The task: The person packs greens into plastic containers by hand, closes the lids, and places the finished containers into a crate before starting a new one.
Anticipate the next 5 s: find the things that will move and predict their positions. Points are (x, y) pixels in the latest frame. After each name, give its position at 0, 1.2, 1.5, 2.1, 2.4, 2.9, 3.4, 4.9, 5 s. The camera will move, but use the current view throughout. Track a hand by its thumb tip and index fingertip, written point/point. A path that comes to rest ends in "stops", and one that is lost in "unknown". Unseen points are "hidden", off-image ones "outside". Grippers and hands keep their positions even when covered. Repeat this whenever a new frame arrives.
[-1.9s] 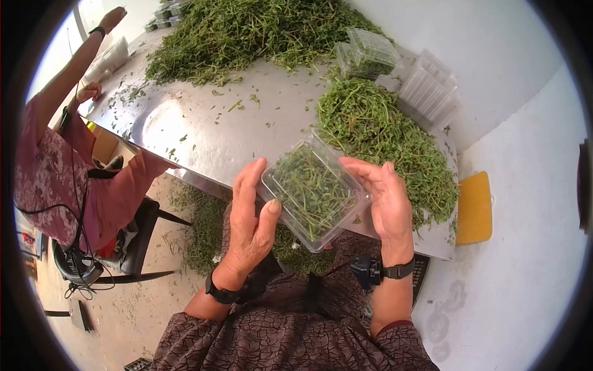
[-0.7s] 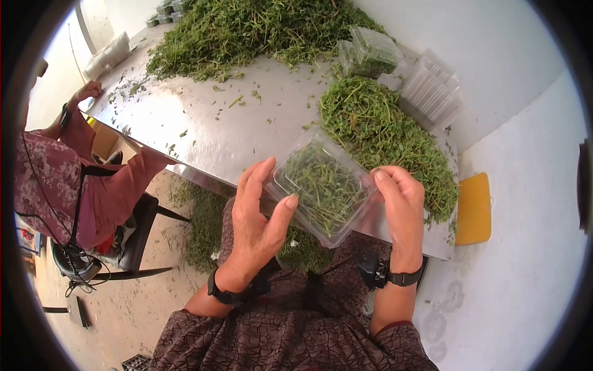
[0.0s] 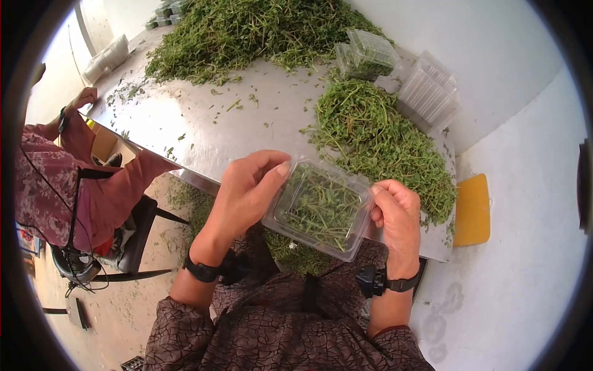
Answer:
clear clamshell container of greens: (320, 208) (306, 240) (308, 240) (309, 242) (311, 237) (309, 226) (306, 224) (402, 278) (405, 282)
left hand: (282, 162)/(284, 162) (269, 195)/(267, 206) (270, 195)/(270, 208) (273, 194)/(265, 210) (274, 184)/(276, 201) (283, 169)/(286, 180) (287, 165)/(282, 180) (393, 276)/(396, 241) (394, 282)/(397, 248)
right hand: (375, 188)/(366, 195) (357, 215)/(353, 216) (357, 213)/(355, 217) (357, 211)/(358, 222) (363, 203)/(359, 216) (365, 203)/(359, 213) (360, 202)/(356, 215) (435, 304)/(429, 283) (435, 310)/(431, 290)

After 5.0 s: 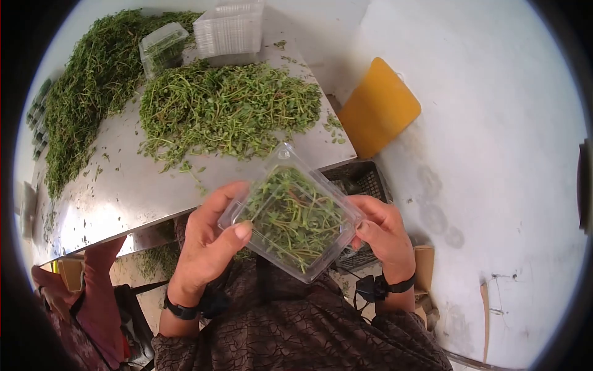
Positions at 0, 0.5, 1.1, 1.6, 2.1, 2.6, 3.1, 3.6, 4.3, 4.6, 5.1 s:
clear clamshell container of greens: (292, 214) (341, 214) (384, 233) (359, 233) (365, 210) stops
left hand: (247, 228)/(245, 189) (305, 225)/(302, 187) (267, 177)/(267, 156) (264, 176)/(264, 154) (269, 178)/(263, 160) (278, 184)/(272, 160) (262, 187)/(258, 161) (140, 187)/(133, 173) (142, 189)/(131, 178) (145, 190)/(131, 180) (146, 191)/(134, 182)
right hand: (354, 223)/(338, 203) (392, 218)/(384, 218) (403, 236)/(400, 240) (375, 234)/(372, 236) (360, 232)/(359, 235) (352, 233)/(349, 234) (390, 186)/(384, 186) (337, 85)/(338, 68) (180, 30)/(206, 39) (184, 31)/(202, 47) (182, 27)/(193, 47)

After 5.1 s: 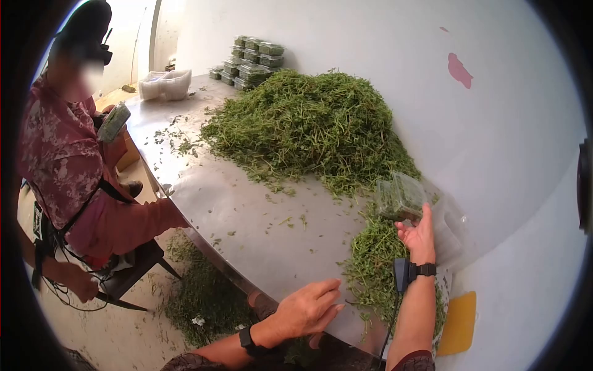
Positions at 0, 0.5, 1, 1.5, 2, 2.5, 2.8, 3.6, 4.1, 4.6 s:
clear clamshell container of greens: (407, 197) (406, 198) (415, 189) (441, 246) (466, 326) outside outside hidden hidden hidden
left hand: (337, 307)/(339, 295) (336, 307)/(337, 297) (335, 304)/(336, 295) (335, 303)/(336, 292) (331, 296)/(334, 286) (326, 283)/(328, 276) (321, 279)/(324, 272) (331, 295)/(333, 288) (331, 300)/(334, 289) (335, 301)/(333, 290)
right hand: (427, 203)/(410, 214) (422, 201)/(407, 207) (434, 200)/(416, 204) (466, 262)/(451, 258) (478, 342)/(473, 338) outside outside outside outside (463, 331)/(464, 320)

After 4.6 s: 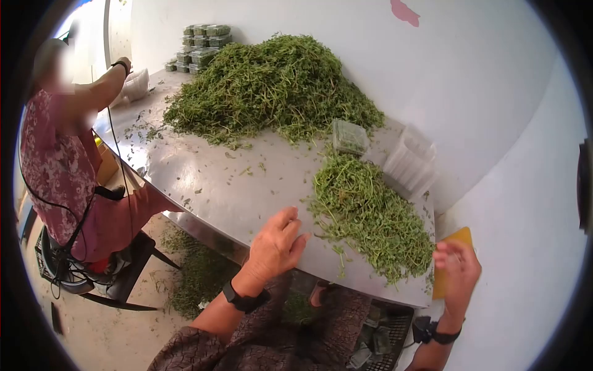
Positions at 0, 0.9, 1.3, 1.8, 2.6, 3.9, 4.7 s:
clear clamshell container of greens: (350, 137) (349, 133) (350, 134) (345, 130) (294, 182) (405, 306) (393, 355)
left hand: (303, 237)/(298, 225) (305, 239)/(299, 228) (307, 240)/(299, 227) (307, 239)/(300, 225) (263, 210)/(258, 187) (386, 323)/(373, 262) (327, 239)/(335, 222)
right hand: (448, 252)/(447, 241) (329, 145)/(358, 134) (335, 143)/(365, 133) (332, 140)/(358, 128) (300, 209)/(320, 169) (403, 335)/(407, 303) (391, 362)/(385, 363)

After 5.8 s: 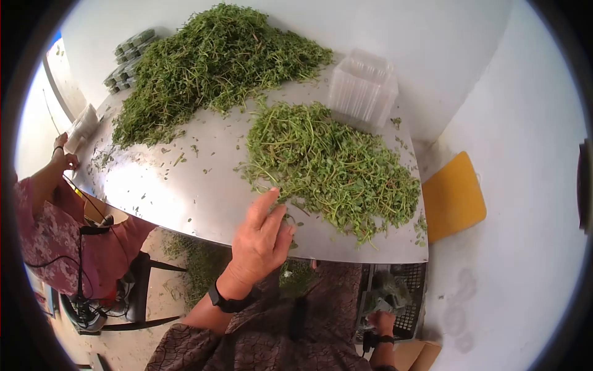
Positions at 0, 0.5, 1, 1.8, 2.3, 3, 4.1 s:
left hand: (286, 228)/(283, 208) (289, 237)/(286, 216) (241, 215)/(237, 200) stops
right hand: (378, 311)/(374, 313) (452, 288)/(448, 286) (452, 135)/(454, 116) (379, 87)/(374, 85) (388, 89)/(378, 85) stops

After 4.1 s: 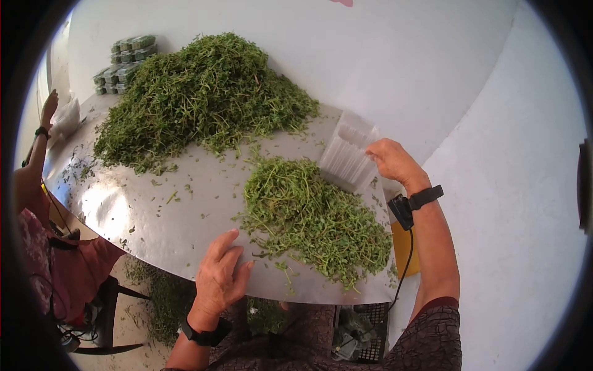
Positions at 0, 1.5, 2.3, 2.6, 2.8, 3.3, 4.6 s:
empty clear clamshell container: (356, 135) (355, 133) (356, 136) (355, 135) (354, 134) (359, 126) (178, 223)
left hand: (244, 265)/(239, 252) (244, 265)/(239, 254) (244, 265)/(240, 254) (244, 265)/(239, 255) (243, 265)/(240, 255) (243, 265)/(238, 254) (243, 315)/(235, 309)
right hand: (374, 157)/(367, 153) (372, 152)/(376, 152) (370, 153)/(375, 157) (374, 149)/(374, 149) (374, 154)/(376, 149) (373, 140)/(378, 137) (234, 248)/(221, 242)

